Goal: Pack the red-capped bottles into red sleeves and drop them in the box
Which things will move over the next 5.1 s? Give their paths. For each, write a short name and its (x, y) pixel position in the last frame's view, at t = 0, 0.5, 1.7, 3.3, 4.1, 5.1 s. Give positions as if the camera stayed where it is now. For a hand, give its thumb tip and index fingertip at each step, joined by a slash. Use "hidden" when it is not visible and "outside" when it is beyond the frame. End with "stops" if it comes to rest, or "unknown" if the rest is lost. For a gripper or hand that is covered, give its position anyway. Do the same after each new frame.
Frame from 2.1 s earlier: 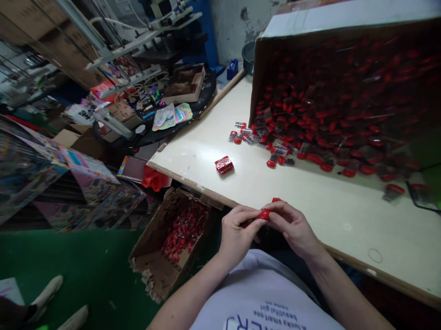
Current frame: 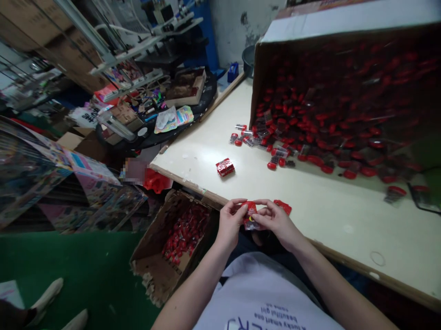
red-capped bottle in red sleeve: (251, 214) (172, 227) hidden hidden hidden hidden
red-capped clear bottle: (273, 163) (274, 164) (303, 210) hidden (278, 212) (273, 212)
red printed sleeve: hidden (280, 213) (264, 197) (261, 192) stops
left hand: (248, 205)/(247, 202) (184, 214)/(180, 212) (267, 194)/(261, 201) (265, 191)/(262, 195) (269, 198)/(271, 198) (265, 201)/(267, 202)
right hand: (254, 215)/(252, 205) (277, 165)/(270, 163) (293, 211)/(289, 205) unknown

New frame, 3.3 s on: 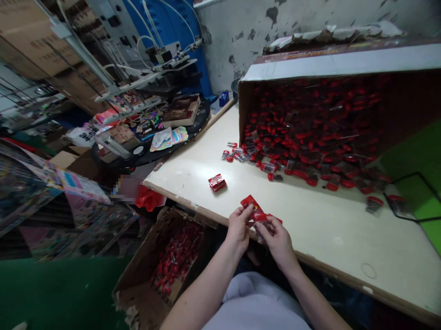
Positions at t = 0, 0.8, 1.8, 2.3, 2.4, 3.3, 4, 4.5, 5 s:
red-capped clear bottle: hidden (262, 224) (259, 224) (256, 228) (257, 228) (249, 225) (250, 220) (241, 218) hidden
red printed sleeve: (249, 205) (250, 207) (247, 206) (246, 209) (246, 211) (240, 210) (247, 215) (237, 215) hidden
left hand: (253, 205)/(251, 208) (256, 212)/(259, 211) (253, 215)/(256, 216) (253, 219)/(255, 220) (252, 220)/(253, 221) (246, 211)/(249, 215) (254, 220)/(257, 221) (241, 218)/(244, 219) unknown

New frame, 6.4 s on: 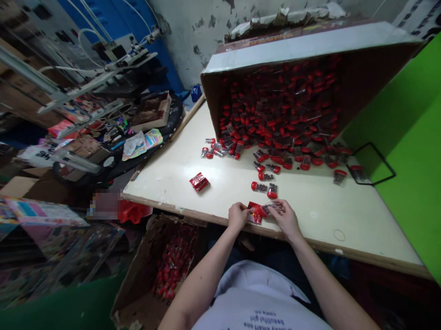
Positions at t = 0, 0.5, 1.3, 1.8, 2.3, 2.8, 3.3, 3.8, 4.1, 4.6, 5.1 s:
red-capped clear bottle: (271, 209) (272, 211) (258, 209) (256, 207) (245, 210) (244, 209) (245, 209) (245, 211) (244, 212) stops
red printed sleeve: (255, 213) (252, 211) (240, 202) (225, 203) (222, 203) (222, 206) (222, 210) (225, 208) (226, 205) stops
left hand: (249, 210)/(248, 210) (245, 207)/(247, 209) (244, 205)/(243, 205) (229, 198)/(227, 204) (225, 196)/(226, 199) (231, 203)/(231, 203) (232, 207)/(232, 206) (235, 208)/(232, 205) (236, 208)/(231, 206) (234, 209)/(229, 207) (232, 208)/(237, 209)
right hand: (270, 206)/(273, 202) (274, 208)/(277, 201) (260, 209)/(263, 202) (261, 209)/(265, 201) (250, 211)/(255, 205) (252, 209)/(254, 205) (252, 211)/(257, 206) (249, 216)/(255, 211) (247, 218)/(254, 214) (244, 220)/(252, 216) (245, 217)/(252, 214)

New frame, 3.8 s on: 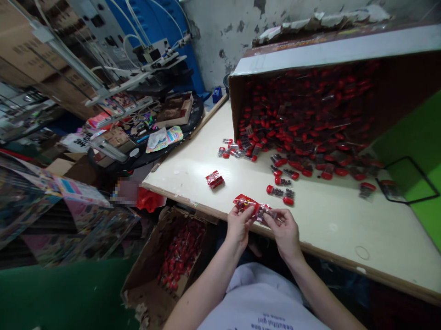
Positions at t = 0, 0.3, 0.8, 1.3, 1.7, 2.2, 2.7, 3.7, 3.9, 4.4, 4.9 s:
red-capped clear bottle: (262, 211) (260, 212) (259, 213) (258, 212) (259, 213) (256, 212) (250, 214) (252, 216) (252, 217) (181, 233) hidden
red printed sleeve: (245, 204) (247, 202) (244, 202) (245, 200) (246, 201) (243, 201) (239, 202) (247, 211) (247, 212) (182, 230) hidden
red-capped clear bottle: (274, 191) (274, 191) (274, 191) (274, 191) (274, 191) (274, 191) (274, 191) (274, 191) (274, 191) (275, 192) (286, 199)
left hand: (253, 207)/(249, 204) (254, 207)/(247, 204) (252, 208)/(245, 205) (250, 206)/(254, 208) (253, 208)/(254, 209) (249, 205)/(252, 206) (246, 205)/(250, 206) (252, 211)/(258, 215) (253, 212)/(258, 217) (191, 226)/(185, 225) (263, 214)/(257, 212)
right hand: (266, 216)/(272, 212) (263, 219)/(271, 215) (261, 220)/(269, 217) (262, 217)/(269, 215) (262, 219)/(269, 216) (260, 217)/(267, 215) (260, 221)/(261, 216) (255, 224)/(260, 210) (255, 224)/(259, 211) (280, 192)/(280, 188) (282, 201)/(286, 199)

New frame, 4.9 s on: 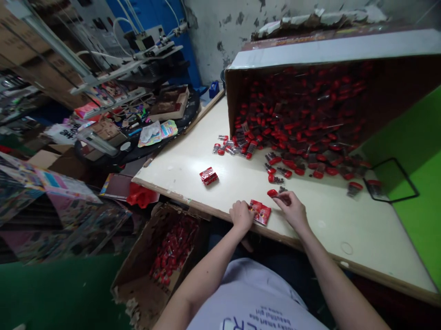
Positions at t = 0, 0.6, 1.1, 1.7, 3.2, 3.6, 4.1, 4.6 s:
red-capped clear bottle: (278, 196) (269, 212) (264, 211) (262, 210) (254, 211) (254, 210) (255, 211) (247, 210)
red printed sleeve: (258, 212) (255, 209) (244, 204) (247, 206) (240, 198) stops
left hand: (255, 210)/(250, 208) (252, 211)/(250, 214) (246, 206)/(245, 209) (249, 211)/(247, 204) (248, 202)/(249, 203) (252, 205)/(253, 204) (252, 206)/(252, 205) (248, 203)/(252, 204)
right hand: (274, 198)/(278, 197) (264, 213)/(268, 214) (260, 213)/(265, 215) (259, 212)/(264, 214) (255, 213)/(258, 213) (254, 214)/(256, 212) (252, 214)/(253, 211) (248, 219)/(251, 207)

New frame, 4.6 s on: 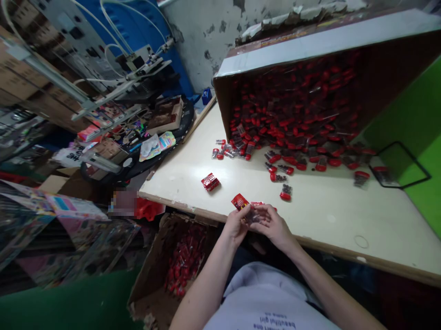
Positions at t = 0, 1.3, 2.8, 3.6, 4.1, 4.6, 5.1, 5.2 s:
red-capped clear bottle: (251, 214) (180, 246) hidden hidden hidden hidden hidden hidden
red printed sleeve: (240, 204) (181, 242) hidden hidden hidden hidden hidden hidden
red-capped clear bottle: (286, 192) (286, 192) (271, 211) (261, 216) (261, 215) (259, 214) (257, 211) (255, 211)
red printed sleeve: hidden (259, 211) (248, 207) (246, 205) (250, 203) (247, 203) (243, 201) (242, 201)
left hand: (251, 206)/(255, 207) (189, 244)/(184, 245) (252, 206)/(247, 211) (252, 205)/(251, 204) (256, 209)/(255, 204) (256, 210)/(259, 213) (250, 206)/(254, 209) (247, 206)/(253, 210)
right hand: (253, 223)/(255, 210) (294, 190)/(288, 183) (270, 216)/(268, 209) (260, 221)/(260, 214) (260, 221)/(261, 213) (258, 220)/(263, 214) (253, 215)/(259, 208) (253, 215)/(259, 209)

